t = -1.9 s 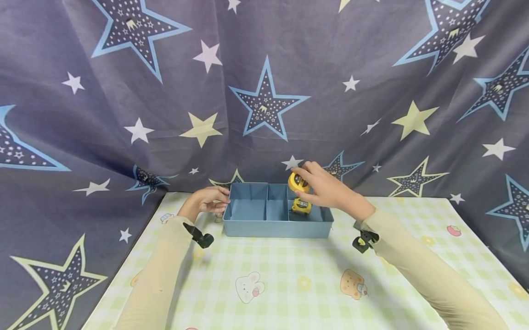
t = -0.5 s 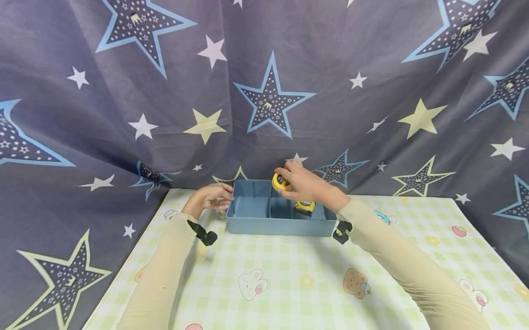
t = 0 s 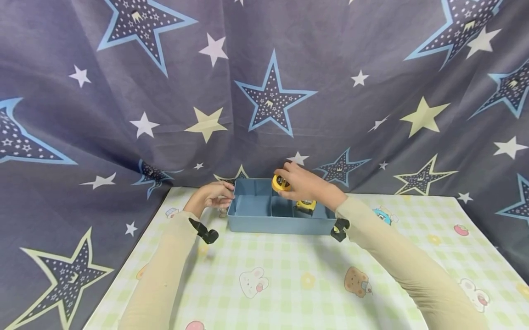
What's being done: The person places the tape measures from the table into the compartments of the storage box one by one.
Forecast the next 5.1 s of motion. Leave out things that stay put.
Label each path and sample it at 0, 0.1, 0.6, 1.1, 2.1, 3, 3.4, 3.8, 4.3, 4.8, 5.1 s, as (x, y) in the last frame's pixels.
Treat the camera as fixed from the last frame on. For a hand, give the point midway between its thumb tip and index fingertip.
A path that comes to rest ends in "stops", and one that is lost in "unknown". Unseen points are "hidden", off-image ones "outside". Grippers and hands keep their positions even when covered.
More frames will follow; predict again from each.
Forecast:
orange-yellow tape measure: (281, 183) (281, 184) (281, 188) (280, 193) (279, 197) (278, 195) (275, 193) (279, 194) stops
right hand: (270, 184) (270, 184) (269, 188) (268, 194) (267, 197) (267, 196) (264, 194) (268, 195) (270, 198) stops

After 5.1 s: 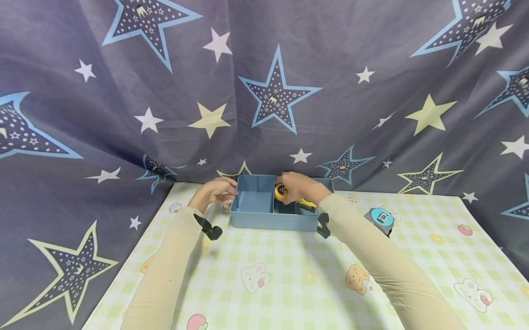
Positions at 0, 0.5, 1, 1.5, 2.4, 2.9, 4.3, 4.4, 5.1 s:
orange-yellow tape measure: (282, 192) (282, 195) (281, 197) (281, 193) (281, 194) (281, 194) (281, 197) (281, 197) (283, 206)

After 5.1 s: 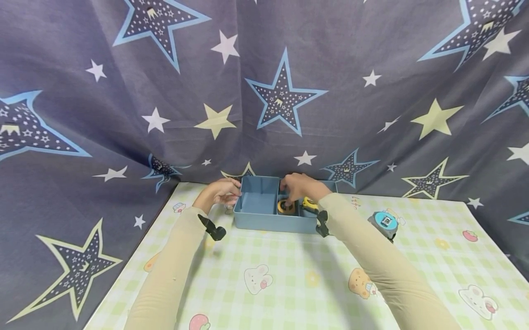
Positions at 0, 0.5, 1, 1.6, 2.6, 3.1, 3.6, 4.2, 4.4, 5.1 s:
right hand: (277, 197) (278, 196) (285, 190) (320, 186) (360, 208) (361, 214) stops

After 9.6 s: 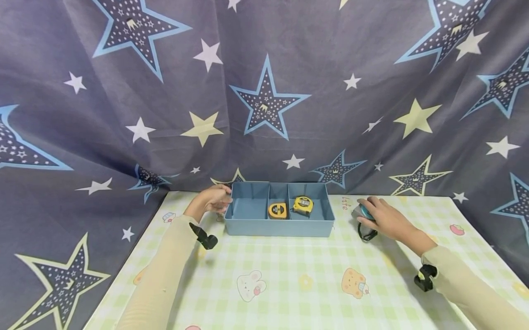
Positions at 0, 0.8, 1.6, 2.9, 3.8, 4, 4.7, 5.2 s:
blue and gray tape measure: (363, 213) (357, 200) (349, 195) (328, 176) (308, 161) (304, 157) (283, 146) (267, 143)
right hand: (350, 209) (344, 198) (337, 192) (314, 174) (294, 160) (290, 156) (270, 144) (252, 141)

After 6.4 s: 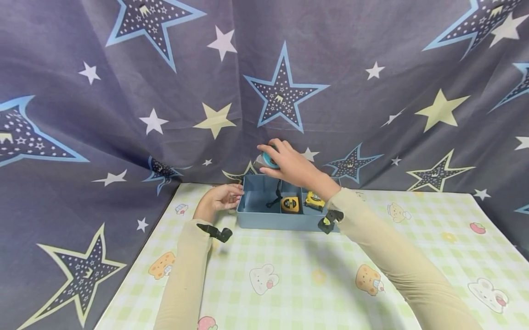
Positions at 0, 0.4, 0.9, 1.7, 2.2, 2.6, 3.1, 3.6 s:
blue and gray tape measure: (268, 160) (268, 169) (266, 175) (263, 183) (259, 184) stops
right hand: (253, 159) (254, 167) (253, 175) (250, 184) (248, 187) stops

